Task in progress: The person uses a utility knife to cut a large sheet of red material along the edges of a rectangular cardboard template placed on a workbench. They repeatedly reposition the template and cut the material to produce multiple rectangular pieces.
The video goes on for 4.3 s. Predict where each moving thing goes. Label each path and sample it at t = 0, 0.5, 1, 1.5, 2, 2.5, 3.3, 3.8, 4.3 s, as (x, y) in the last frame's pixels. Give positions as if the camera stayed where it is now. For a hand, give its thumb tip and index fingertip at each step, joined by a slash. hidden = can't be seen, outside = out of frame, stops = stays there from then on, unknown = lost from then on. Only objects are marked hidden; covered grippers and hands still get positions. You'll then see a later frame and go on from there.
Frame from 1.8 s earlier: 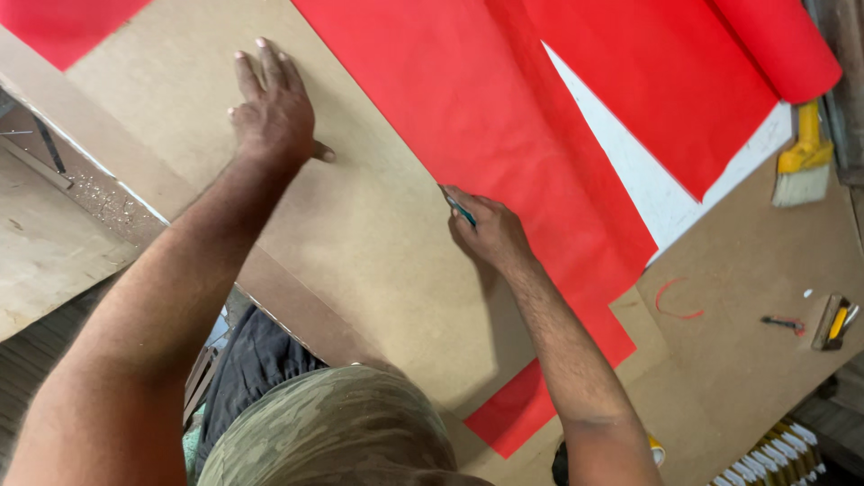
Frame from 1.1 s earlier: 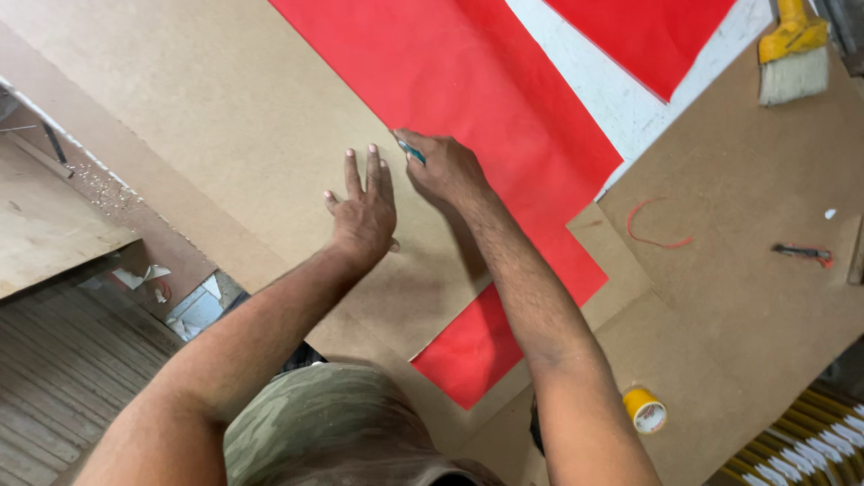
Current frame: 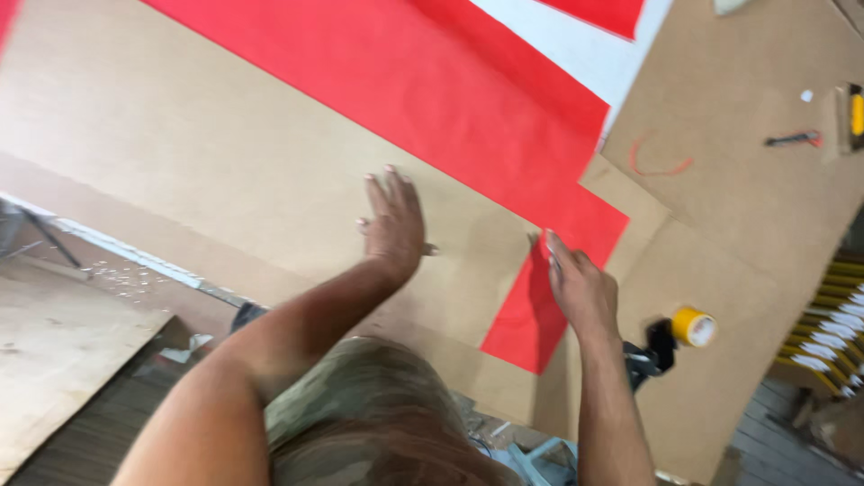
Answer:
teal utility knife: (552, 254) (369, 362) (144, 352) (94, 176) outside outside outside (9, 235) (497, 359)
left hand: (420, 245)/(406, 181) (251, 179)/(280, 152) (107, 109)/(187, 102) (140, 114)/(196, 103) (99, 85)/(174, 85) (114, 58)/(187, 80) (145, 95)/(213, 112) (123, 120)/(177, 120) (63, 122)/(28, 72)
right hand: (551, 267)/(551, 238) (348, 356)/(368, 343) (131, 349)/(162, 325) outside outside outside outside (10, 229)/(64, 214) (476, 359)/(502, 365)

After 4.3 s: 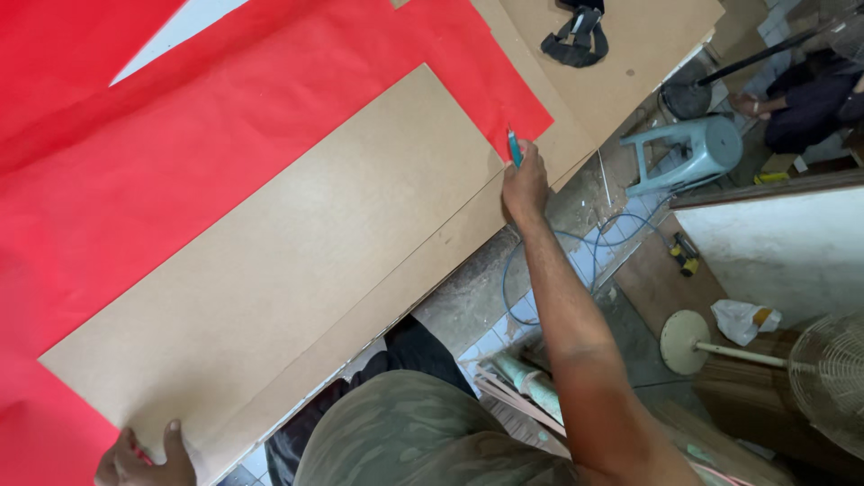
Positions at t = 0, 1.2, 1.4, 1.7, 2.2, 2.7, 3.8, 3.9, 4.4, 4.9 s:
teal utility knife: (514, 150) (526, 103) stops
rectangular cardboard template: (283, 263) (291, 254) (289, 253) (293, 246) (269, 261) (303, 274) (298, 285) stops
rectangular red piece: hidden hidden (390, 269) (383, 276) (426, 249) (437, 278) (644, 120) (629, 90) (384, 307) (155, 386)
left hand: (174, 414)/(123, 421) (172, 415)/(114, 426) (169, 412)/(110, 426) (171, 414)/(116, 424) (173, 408)/(127, 445) (320, 275)/(281, 246) (433, 271)/(394, 247) (442, 283)/(418, 251) (316, 420)/(309, 397) outside
right hand: (504, 167)/(519, 146) (489, 167)/(487, 169) (476, 165)/(476, 165) (458, 175)/(483, 150) (525, 159)/(531, 162) (567, 184)/(580, 171) (812, 136)/(843, 100) (818, 70)/(805, 1) (545, 184)/(453, 177) (243, 461)/(162, 349)

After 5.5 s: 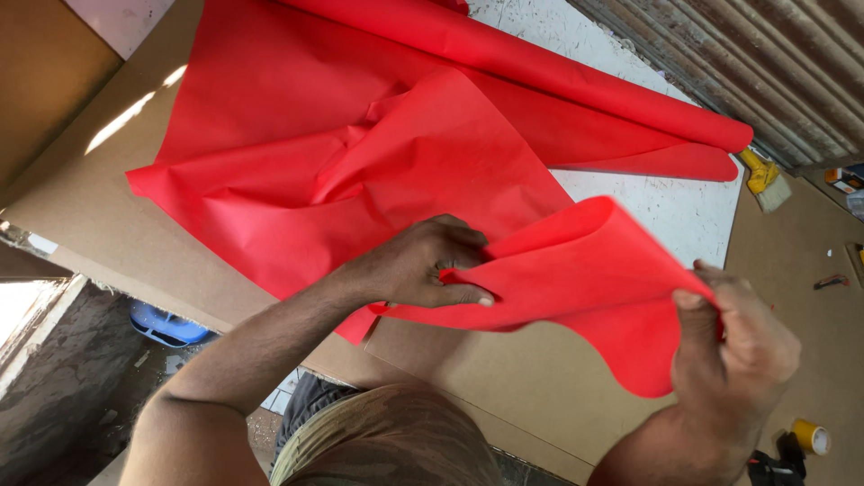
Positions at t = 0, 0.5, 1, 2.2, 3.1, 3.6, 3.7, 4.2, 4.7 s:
rectangular cardboard template: (520, 378) (520, 378) (520, 378) (520, 378) hidden hidden hidden (752, 340) (627, 303)
large red sheet: (378, 169) (378, 169) (378, 169) (378, 169) (378, 202) (360, 194) (363, 189) (312, 224) (374, 270)
rectangular red piece: (581, 277) (483, 62) hidden hidden hidden hidden hidden hidden hidden
left hand: (482, 309)/(483, 276) outside outside (426, 336)/(409, 280) (400, 348)/(381, 309) (416, 312)/(392, 271) (410, 306)/(384, 265) (374, 300)/(345, 271) (337, 304)/(314, 280)
right hand: (690, 280)/(689, 282) (582, 287)/(613, 270) (555, 414)/(581, 421) outside unknown

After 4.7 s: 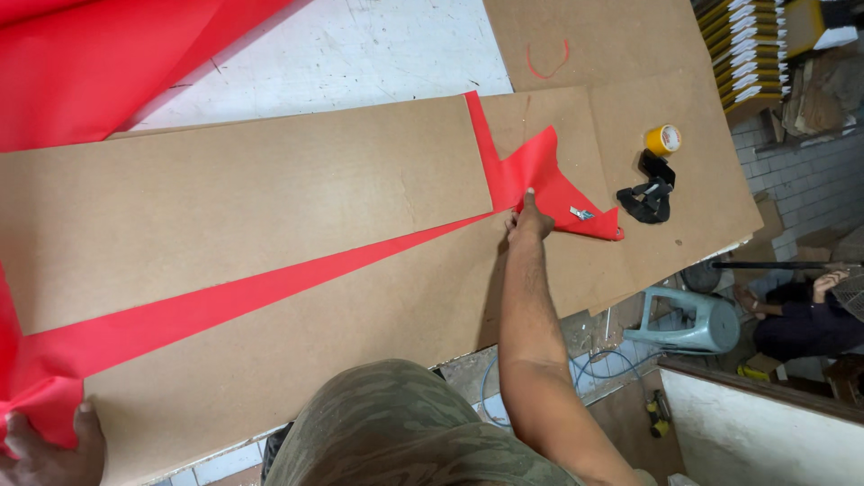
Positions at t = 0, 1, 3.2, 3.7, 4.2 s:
teal utility knife: (586, 216) (586, 216) (586, 216) (635, 210) (629, 209)
rectangular cardboard template: (243, 209) (243, 209) (243, 209) (243, 209) (385, 219)
large red sheet: (95, 344) outside (539, 231) stops
left hand: (85, 409)/(15, 418) (142, 328)/(40, 312) unknown
right hand: (530, 188)/(536, 204) (476, 243)/(510, 215) (625, 279)/(657, 267) (619, 225)/(634, 213) (532, 249)/(536, 239)

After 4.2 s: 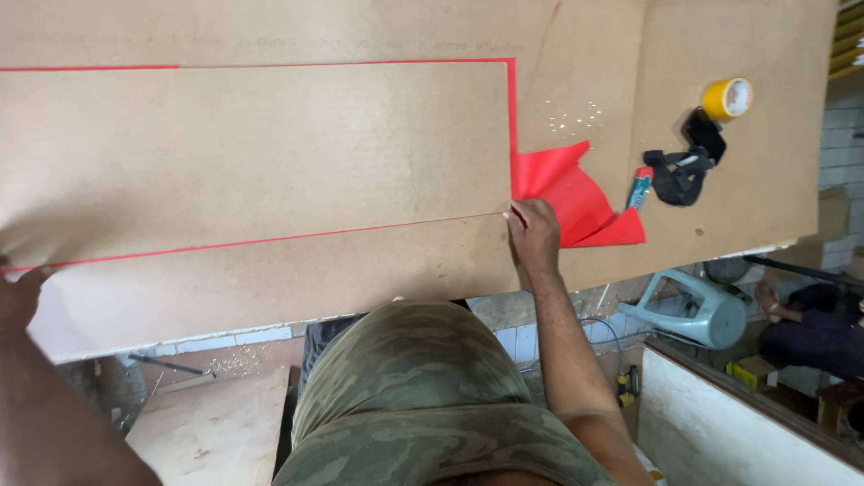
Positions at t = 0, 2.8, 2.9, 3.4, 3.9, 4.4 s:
teal utility knife: (639, 189) (676, 192) (672, 192) (802, 241) (788, 263) (716, 263)
rectangular cardboard template: (257, 155) (351, 109) stops
large red sheet: (540, 186) (540, 186) (540, 186) (547, 155) (552, 189) (546, 202)
left hand: (90, 261)/(36, 254) (400, 237)/(384, 217) (433, 237)/(423, 213) (577, 216)/(570, 179) (582, 250)/(606, 229) (541, 279)/(548, 272)
right hand: (506, 214)/(514, 203) (658, 202)/(681, 186) (649, 203)/(678, 184) (772, 249)/(802, 233) (768, 284)/(759, 270) (706, 264)/(687, 243)

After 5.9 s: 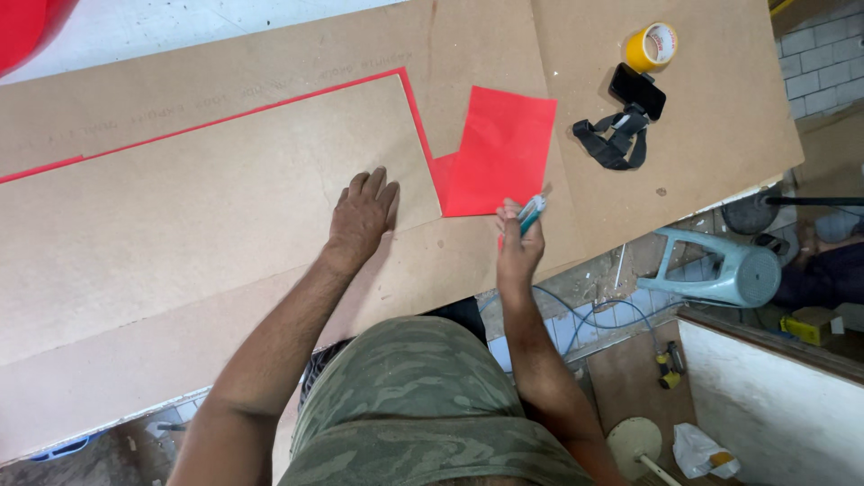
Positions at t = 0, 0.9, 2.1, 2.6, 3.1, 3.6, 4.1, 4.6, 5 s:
teal utility knife: (527, 217) (449, 228) (454, 227) (454, 227) (450, 227) stops
rectangular cardboard template: (209, 216) (223, 200) (225, 206) (218, 212) (218, 214) (202, 223) (203, 219) (177, 225) (222, 208)
right hand: (512, 214)/(510, 205) (443, 231)/(448, 213) (450, 224)/(456, 214) (443, 224)/(449, 214) (444, 227)/(444, 211) (443, 224)/(444, 211) (444, 221)/(448, 210) (444, 224)/(446, 212) (437, 225)/(445, 221)

